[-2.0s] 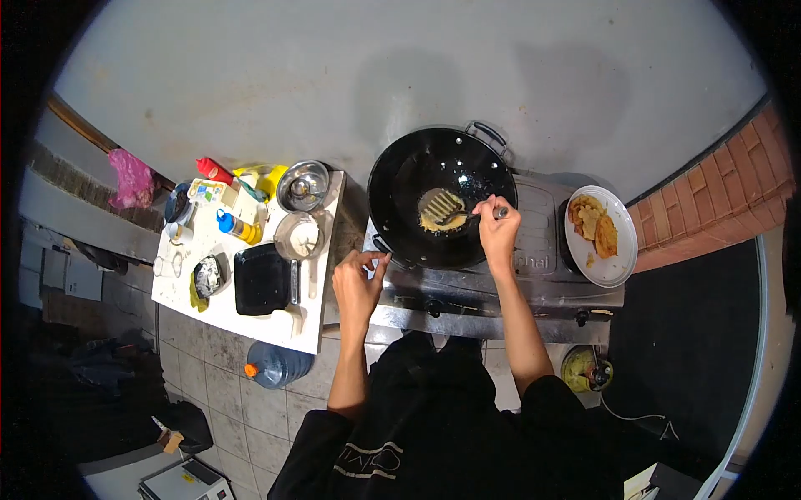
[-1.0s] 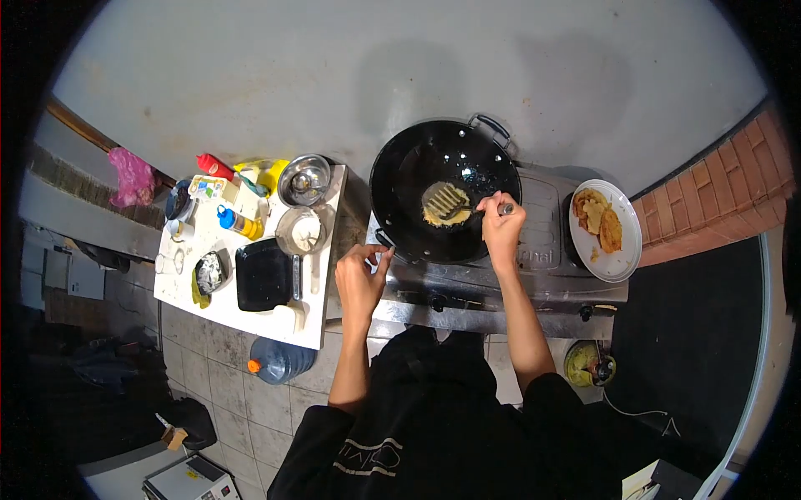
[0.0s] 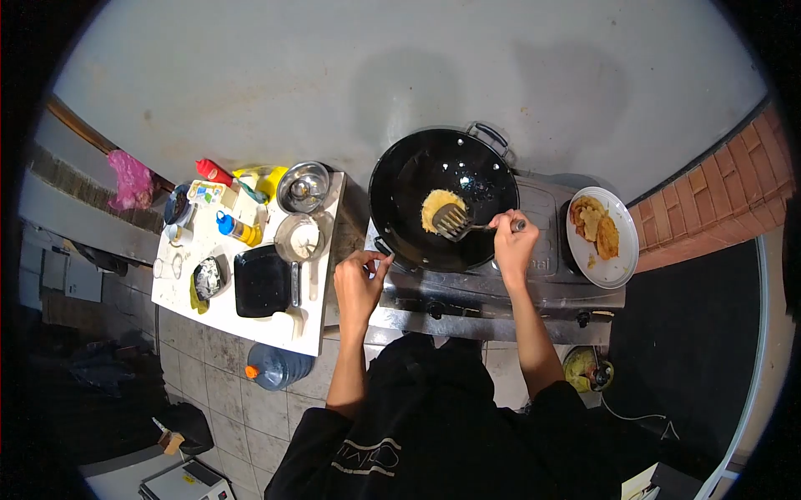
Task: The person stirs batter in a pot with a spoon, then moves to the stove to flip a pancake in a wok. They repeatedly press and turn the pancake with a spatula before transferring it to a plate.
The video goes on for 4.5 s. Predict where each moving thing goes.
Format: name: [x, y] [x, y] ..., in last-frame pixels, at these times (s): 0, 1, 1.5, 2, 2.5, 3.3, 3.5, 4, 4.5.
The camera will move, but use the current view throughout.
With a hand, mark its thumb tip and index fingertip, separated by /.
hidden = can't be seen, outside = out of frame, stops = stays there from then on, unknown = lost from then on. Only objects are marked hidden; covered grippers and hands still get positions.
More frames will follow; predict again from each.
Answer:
metal slotted spatula: [469, 226] [473, 215] [483, 221] [466, 217] [465, 208] [493, 213] [482, 204] [451, 177] [431, 164]
round golden pancake: [443, 211] [443, 211] [443, 211] [431, 203] [426, 192] [458, 206] [449, 198] [425, 188] [414, 193]
right hand: [505, 210]/[495, 223] [507, 184]/[498, 203] [497, 184]/[499, 202] [500, 195]/[488, 211] [500, 196]/[489, 209] [524, 191]/[512, 209] [510, 178]/[500, 197] [454, 126]/[460, 150] [420, 112]/[444, 133]

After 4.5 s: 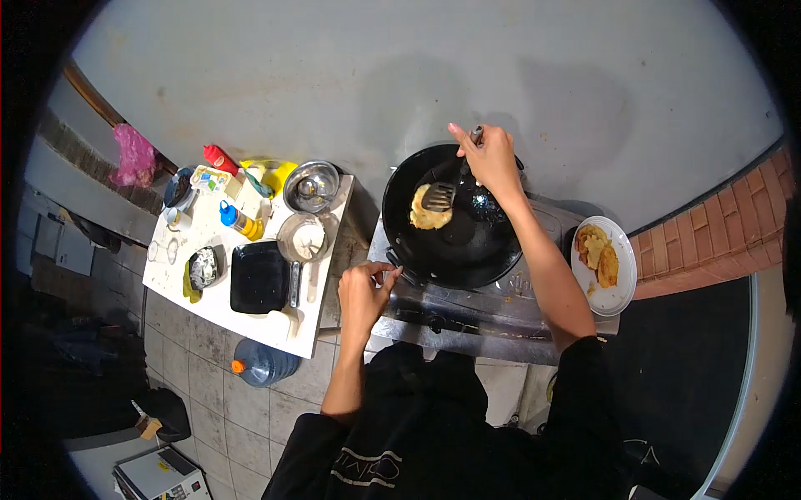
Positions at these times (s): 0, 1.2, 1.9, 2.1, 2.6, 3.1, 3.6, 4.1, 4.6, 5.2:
metal slotted spatula: [453, 181] [480, 232] [483, 232] [499, 221] [516, 220] [486, 223] [473, 221] [495, 224] [489, 199] [447, 167]
round golden pancake: [431, 207] [456, 228] [456, 228] [456, 228] [456, 228] [447, 215] [432, 206] [456, 216] [467, 226] [442, 214]
left hand: [398, 271]/[390, 269] [407, 269]/[398, 265] [408, 272]/[400, 268] [410, 272]/[401, 269] [404, 271]/[391, 273] [405, 276]/[394, 279] [406, 277]/[395, 281] [400, 282]/[390, 285] [401, 286]/[392, 289] [397, 288]/[389, 290]
right hand: [449, 128]/[469, 151] [524, 214]/[512, 229] [517, 216]/[509, 233] [534, 192]/[529, 212] [511, 188]/[518, 193] [516, 203]/[510, 212] [509, 208]/[504, 212] [528, 209]/[522, 214] [481, 146]/[492, 161] [437, 99]/[451, 117]

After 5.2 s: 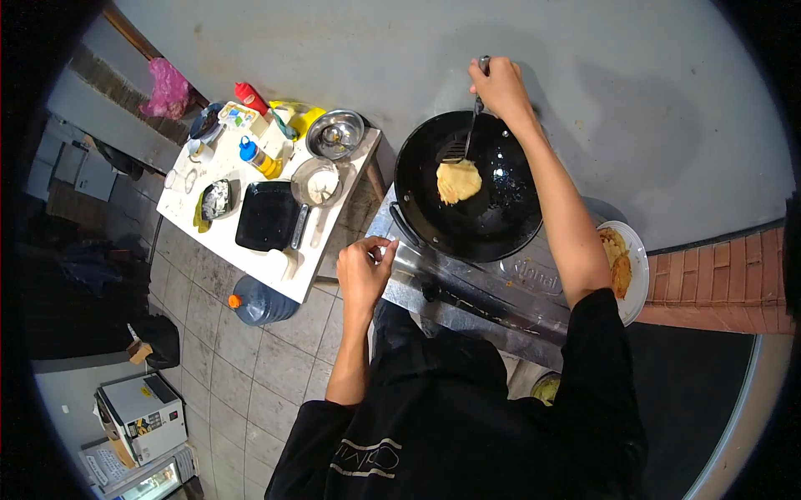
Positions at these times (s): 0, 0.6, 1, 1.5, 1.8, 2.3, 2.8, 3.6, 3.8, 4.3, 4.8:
metal slotted spatula: [469, 131] [495, 204] [496, 207] [498, 207] [499, 205] [492, 206] [497, 206] [492, 218] [493, 219] [489, 208] [503, 209]
round golden pancake: [458, 181] [468, 199] stops
left hand: [394, 244]/[386, 246] [399, 233]/[389, 235] [402, 232]/[390, 235] [405, 231]/[392, 235] [403, 228]/[391, 233] [403, 229]/[391, 236] [405, 230]/[392, 234] [406, 229]/[394, 232] [405, 233]/[393, 234] [403, 231]/[392, 228] [407, 233]/[398, 231]
right hand: [469, 61]/[482, 82] [532, 185]/[525, 199] [533, 193]/[525, 205] [533, 194]/[525, 205] [537, 205]/[529, 213] [526, 200]/[521, 207] [533, 196]/[521, 208] [537, 219]/[523, 227] [533, 221]/[520, 230] [529, 207]/[518, 215] [543, 212]/[527, 219]

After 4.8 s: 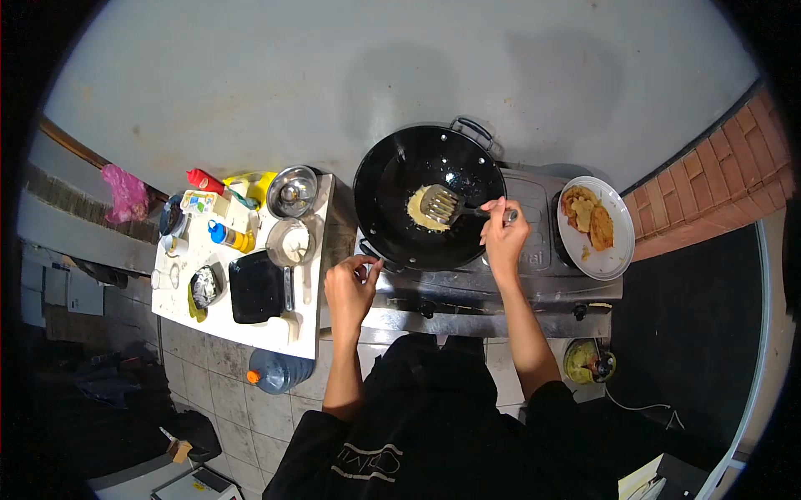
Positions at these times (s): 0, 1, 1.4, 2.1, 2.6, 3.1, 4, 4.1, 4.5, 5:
right hand: [499, 198]/[488, 211] [495, 202]/[491, 215] [490, 198]/[487, 211] [493, 196]/[484, 211] [484, 195]/[477, 208] [486, 196]/[480, 210] [489, 190]/[487, 203] [487, 189]/[485, 204] [483, 194]/[481, 208] [485, 197]/[481, 212]

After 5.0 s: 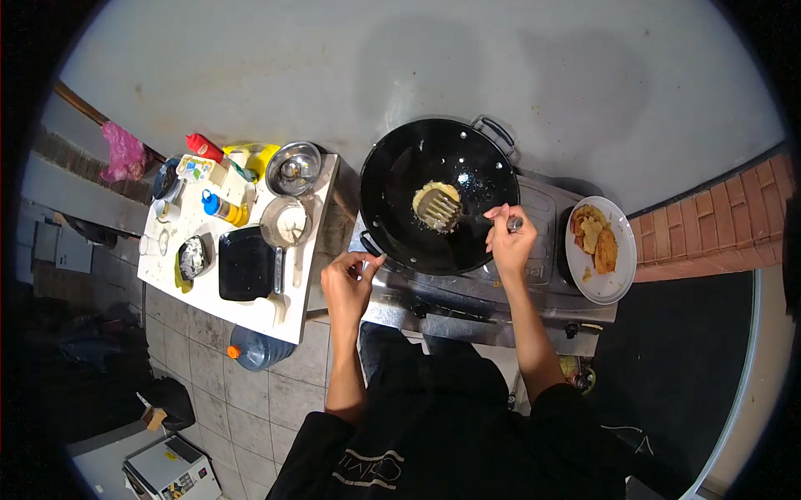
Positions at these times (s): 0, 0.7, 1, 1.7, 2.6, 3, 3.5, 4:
metal slotted spatula: [459, 216] [475, 221] [477, 223] [487, 219] [481, 216] [467, 218] [468, 214] [461, 213]
right hand: [499, 206]/[493, 220] [506, 207]/[505, 221] [501, 207]/[503, 223] [517, 208]/[511, 220] [516, 209]/[506, 218] [503, 205]/[497, 220] [504, 205]/[496, 217] [494, 201]/[488, 215]

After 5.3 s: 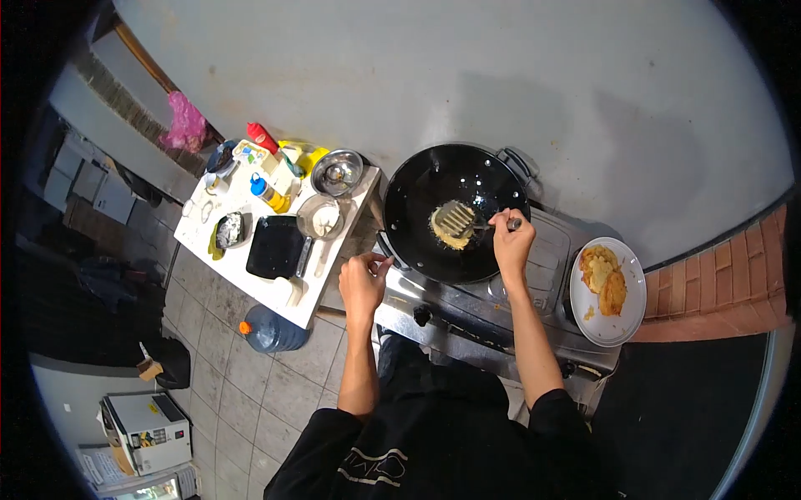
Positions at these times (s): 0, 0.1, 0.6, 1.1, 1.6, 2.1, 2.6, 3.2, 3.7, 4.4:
right hand: [502, 210]/[497, 223] [504, 210]/[497, 223] [510, 214]/[503, 226] [513, 213]/[502, 226] [518, 219]/[508, 233] [512, 216]/[508, 231] [521, 200]/[513, 215] [515, 210]/[508, 225] [530, 211]/[520, 220] [516, 223]/[504, 235]

